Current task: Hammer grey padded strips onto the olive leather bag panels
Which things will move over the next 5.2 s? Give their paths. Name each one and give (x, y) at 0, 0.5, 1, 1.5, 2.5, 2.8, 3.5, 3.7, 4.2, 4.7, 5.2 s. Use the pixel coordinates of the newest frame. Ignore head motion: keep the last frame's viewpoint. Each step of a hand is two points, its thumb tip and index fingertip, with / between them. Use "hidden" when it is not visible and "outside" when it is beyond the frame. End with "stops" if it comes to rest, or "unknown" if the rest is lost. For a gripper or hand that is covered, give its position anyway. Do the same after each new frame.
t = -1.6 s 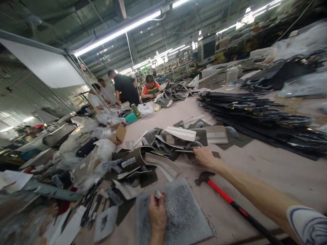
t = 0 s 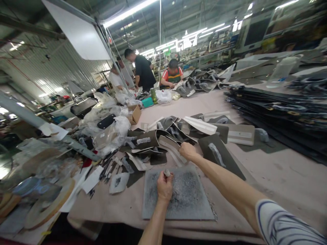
claw hammer with red and black handle: (250, 207) (250, 207) (250, 207) (250, 207) (249, 214) (247, 208) (236, 190) (231, 194) (236, 194) (243, 203) (243, 203)
small metal punch tool: (167, 174) (174, 174) (181, 173) (183, 175) (187, 177) (186, 177) (189, 178) (189, 181) (189, 179) (187, 179) (174, 168)
olive leather panel with grey strip: (173, 150) (184, 199) (196, 211) (194, 205) (196, 212) (196, 212) (196, 212) (196, 212) (196, 212) (195, 209) (202, 204)
olive leather panel with grey strip: (233, 170) (235, 159) stops
right hand: (178, 149)/(181, 150) (198, 175)/(189, 172) (207, 196)/(193, 187) (192, 217)/(186, 206) (236, 204)/(238, 204) (231, 196)/(236, 202) (224, 188)/(232, 199) (219, 189)/(230, 198) (225, 193)/(232, 201) (198, 215)/(191, 212) (201, 193)/(202, 190)

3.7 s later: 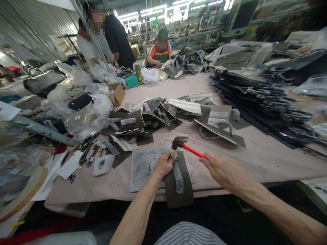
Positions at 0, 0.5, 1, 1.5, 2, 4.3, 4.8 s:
claw hammer with red and black handle: (209, 160) (211, 160) (215, 167) stops
small metal punch tool: (174, 154) (174, 153) (172, 153) (161, 143) (173, 148) hidden hidden
olive leather panel with grey strip: (179, 180) (179, 180) (178, 176) (184, 171) (185, 174) hidden hidden
left hand: (175, 156)/(178, 156) (175, 157)/(177, 156) (175, 154)/(175, 153) (167, 145)/(164, 143) (178, 148)/(176, 147) unknown
right hand: (201, 157)/(208, 163) (203, 161)/(208, 166) (180, 180)/(174, 178) (184, 163)/(185, 160) (181, 166)/(181, 160) unknown

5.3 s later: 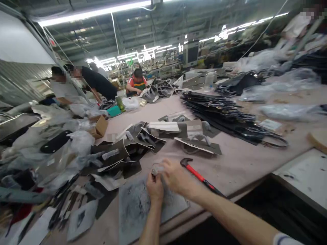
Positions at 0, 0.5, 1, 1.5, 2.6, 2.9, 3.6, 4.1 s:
claw hammer with red and black handle: (204, 181) (204, 181) (204, 181) (204, 181) (195, 176) (195, 178) (201, 179) (205, 185)
small metal punch tool: (154, 172) (155, 173) (146, 177) (162, 173) (168, 175) (168, 176) (167, 175) (159, 170)
olive leather panel with grey strip: (198, 145) (196, 147) (176, 196) (176, 205) (180, 205) stops
left hand: (147, 177)/(158, 182) (160, 172)/(158, 173) (151, 174)/(150, 174) (167, 173)/(164, 170) (170, 178)/(171, 174) (170, 177)/(172, 175) (169, 178)/(171, 174) (164, 170)/(162, 169)
right hand: (162, 172)/(158, 169) (200, 138)/(199, 137) (176, 180)/(173, 170) (170, 195)/(170, 185) (190, 173)/(195, 181) (190, 177)/(196, 181) (195, 177)/(200, 184) (179, 200)/(172, 200)

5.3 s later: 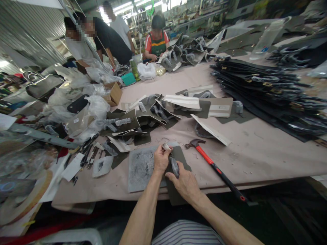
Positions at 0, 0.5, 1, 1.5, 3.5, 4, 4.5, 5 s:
claw hammer with red and black handle: (215, 167) (214, 166) (207, 154) (229, 130) (209, 168) stops
small metal punch tool: (166, 147) (166, 148) (171, 149) (171, 150) (158, 148) (157, 148) (157, 148) (165, 146)
olive leather panel with grey strip: (210, 130) (210, 130) (210, 130) (210, 130) (224, 130) (201, 151) (177, 173) (178, 173)
left hand: (171, 147)/(169, 146) (170, 149)/(169, 147) (172, 154)/(175, 151) (172, 153)/(174, 151) (162, 147)/(162, 147) unknown
right hand: (169, 171)/(176, 163) (208, 162)/(211, 161) (200, 153)/(203, 161) (213, 137)/(212, 143) (210, 135)/(208, 136) unknown

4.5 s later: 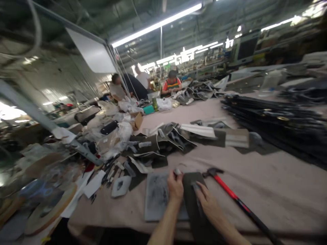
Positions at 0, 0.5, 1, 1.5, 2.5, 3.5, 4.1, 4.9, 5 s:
claw hammer with red and black handle: (235, 197) (235, 197) (238, 198) (239, 204) (238, 195) (247, 203) (247, 203) (245, 201) (245, 201)
small metal punch tool: (177, 172) (185, 172) (187, 173) (191, 177) (192, 178) (164, 154) (184, 170) (190, 173) (190, 173)
olive leather panel with grey strip: (199, 204) (201, 207) (204, 212) (204, 212) (204, 212) (216, 234) (203, 209) stops
left hand: (182, 173)/(182, 174) (191, 174)/(189, 172) (192, 175)/(191, 174) (193, 181)/(195, 178) (194, 182)/(196, 179) (170, 151)/(168, 153) (190, 173)/(188, 172) (194, 176)/(194, 175) (194, 177)/(194, 175)
right hand: (199, 189)/(194, 184) (198, 194)/(196, 187) (222, 192)/(222, 187) (224, 193)/(227, 196) (231, 195)/(238, 201) (212, 207)/(212, 210) (192, 196)/(196, 188) (238, 196)/(243, 199) (237, 197)/(240, 200)

